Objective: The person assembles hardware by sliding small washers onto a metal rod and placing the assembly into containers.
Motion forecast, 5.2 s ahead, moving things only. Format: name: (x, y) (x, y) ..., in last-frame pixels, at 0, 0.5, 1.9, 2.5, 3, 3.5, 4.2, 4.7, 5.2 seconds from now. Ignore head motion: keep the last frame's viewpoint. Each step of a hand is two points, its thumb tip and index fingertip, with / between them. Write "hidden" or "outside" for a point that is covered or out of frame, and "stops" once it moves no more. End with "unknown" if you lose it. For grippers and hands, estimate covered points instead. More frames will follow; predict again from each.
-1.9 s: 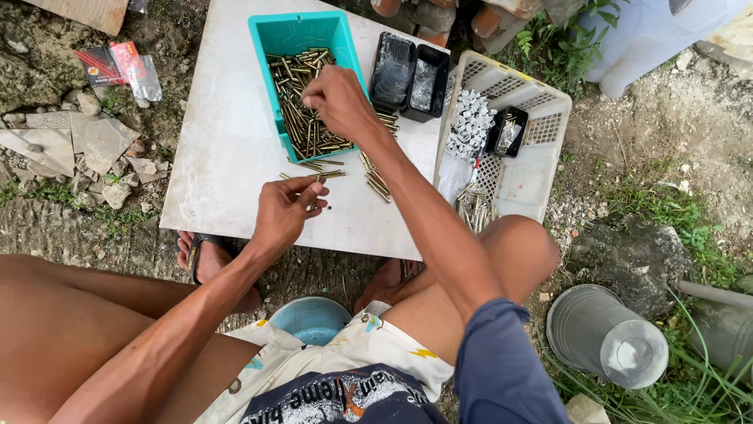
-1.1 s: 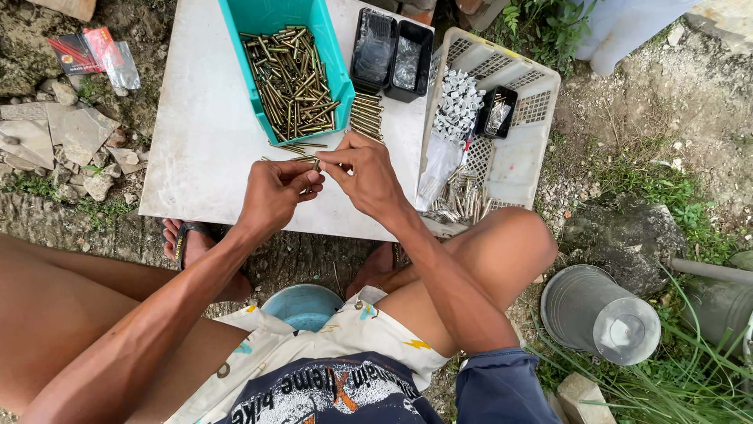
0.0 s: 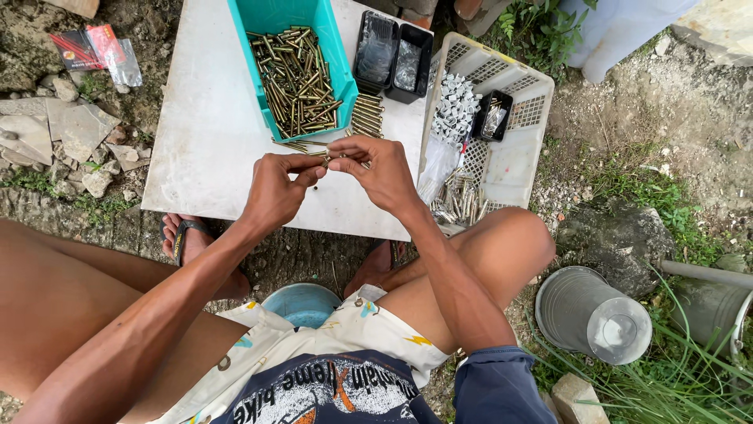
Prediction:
long brass bolt: (342, 158) (344, 162) (324, 173) (325, 169) (325, 172) (321, 175) (324, 174) (323, 172) (326, 163)
right hand: (330, 161)/(328, 145) (326, 165)/(328, 155) (325, 165)/(327, 166) (330, 167)/(322, 163) (329, 169)/(324, 166) (324, 172)/(322, 152) (322, 176)/(317, 153) (325, 172)/(320, 162) (338, 163)/(328, 153)

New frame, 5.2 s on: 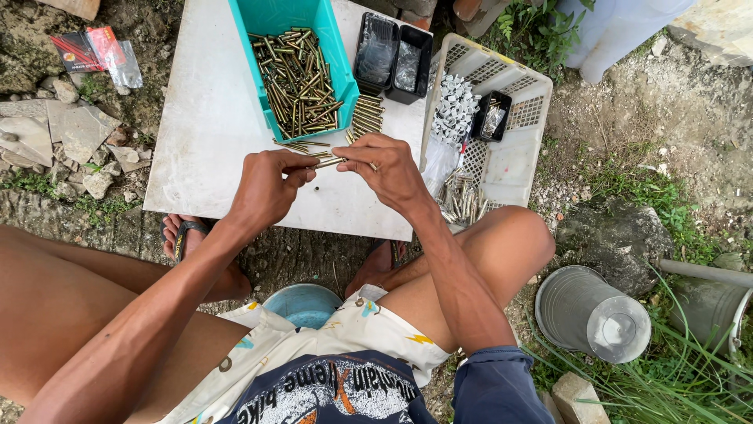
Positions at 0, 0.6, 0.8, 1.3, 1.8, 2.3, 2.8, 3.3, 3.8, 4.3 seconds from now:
right hand: (339, 163)/(329, 153) (339, 167)/(331, 151) (337, 162)/(332, 154) (334, 153)/(339, 162) (335, 153)/(344, 169) (329, 166)/(332, 155) (337, 151)/(346, 170) (341, 144)/(350, 177) (344, 143)/(352, 177) (350, 163)/(346, 145)

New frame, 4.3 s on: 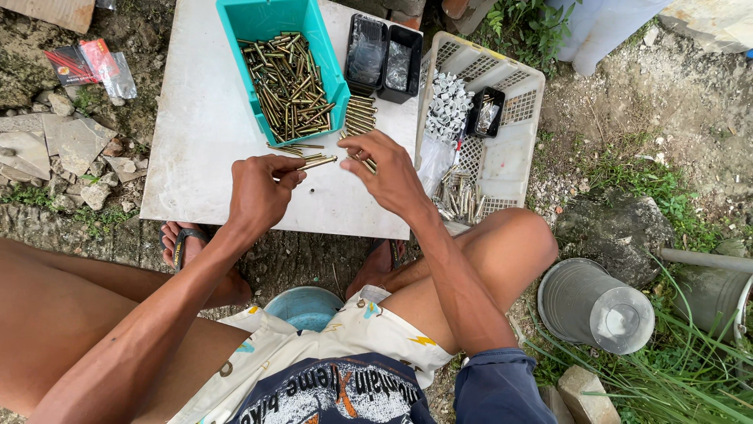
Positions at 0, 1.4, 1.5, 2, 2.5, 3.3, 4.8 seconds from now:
left hand: (296, 174)/(304, 161) (300, 194)/(303, 188) (300, 194)/(305, 189) (296, 196)/(298, 191) (305, 199)/(305, 191) (298, 196)/(300, 189) (292, 148)/(293, 142)
right hand: (342, 163)/(338, 144) (380, 128)/(372, 126) (380, 130)/(372, 126) (368, 102)/(363, 105) (312, 116)/(304, 106) (297, 103)/(299, 101) (302, 167)/(296, 138)

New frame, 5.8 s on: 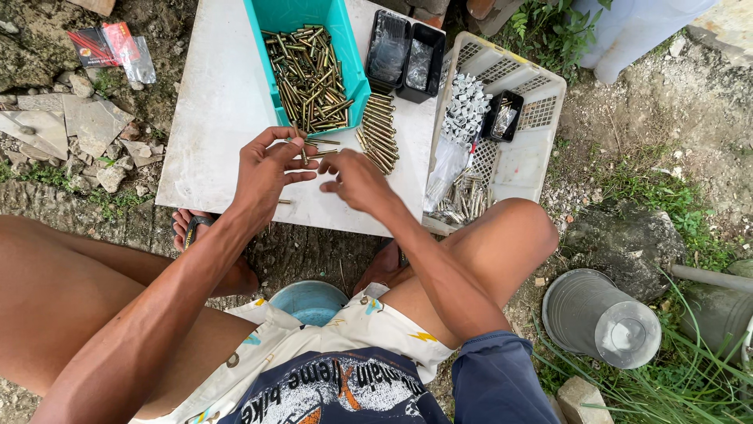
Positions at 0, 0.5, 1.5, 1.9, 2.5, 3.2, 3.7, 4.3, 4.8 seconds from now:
short brass sleeve: (302, 152) (316, 147) (322, 169) (324, 171) hidden hidden hidden hidden hidden
small dark nut: (328, 164) (331, 138) hidden hidden hidden hidden hidden hidden hidden
left hand: (301, 141)/(303, 138) (316, 155)/(317, 148) (330, 173)/(326, 160) (327, 177)/(325, 171) (324, 162)/(333, 176) (315, 163)/(322, 173) stops
right hand: (325, 188)/(325, 176) (334, 135)/(331, 120) (324, 163)/(324, 146) (325, 164)/(326, 164) (325, 163)/(325, 163) (323, 133)/(315, 136) (315, 110)/(303, 108) (305, 61)/(287, 62) (305, 57)/(305, 70)

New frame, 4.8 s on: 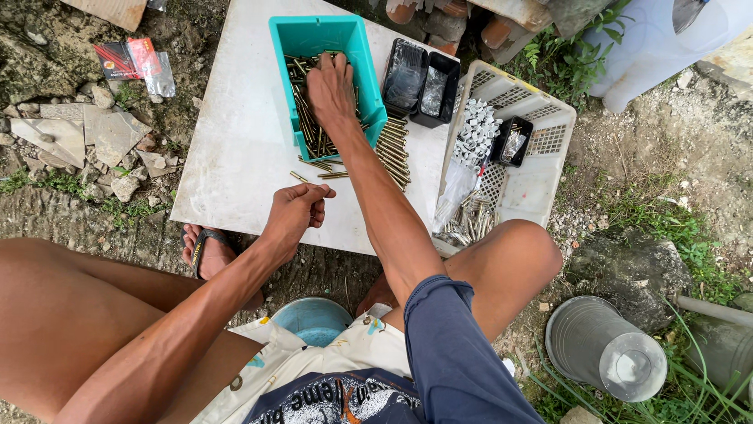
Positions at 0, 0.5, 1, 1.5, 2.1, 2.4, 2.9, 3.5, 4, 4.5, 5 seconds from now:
right hand: (325, 82)/(324, 94) (324, 90)/(318, 92) (319, 76)/(295, 49) (321, 83)/(297, 66) (309, 76)/(309, 84) (319, 76)/(313, 85) (319, 68)/(314, 80) (310, 72)/(298, 68) (319, 64)/(313, 77) (316, 71)/(309, 78) (315, 72)/(308, 61)

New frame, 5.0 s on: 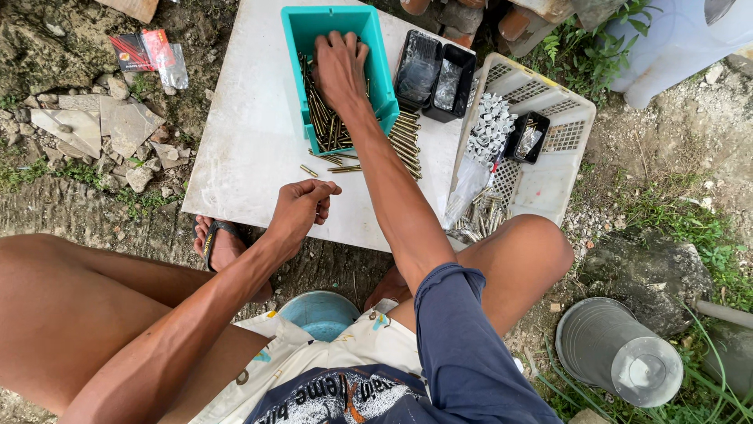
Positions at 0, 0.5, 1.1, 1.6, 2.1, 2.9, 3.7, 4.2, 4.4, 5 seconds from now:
right hand: (327, 65)/(320, 53) (339, 66)/(333, 76) (322, 61)/(317, 72) (327, 65)/(315, 67) (328, 55)/(320, 60) (320, 62)/(300, 72) (325, 78)/(316, 66) (324, 83)/(311, 84) (326, 76)/(312, 82) (308, 77)/(307, 84)

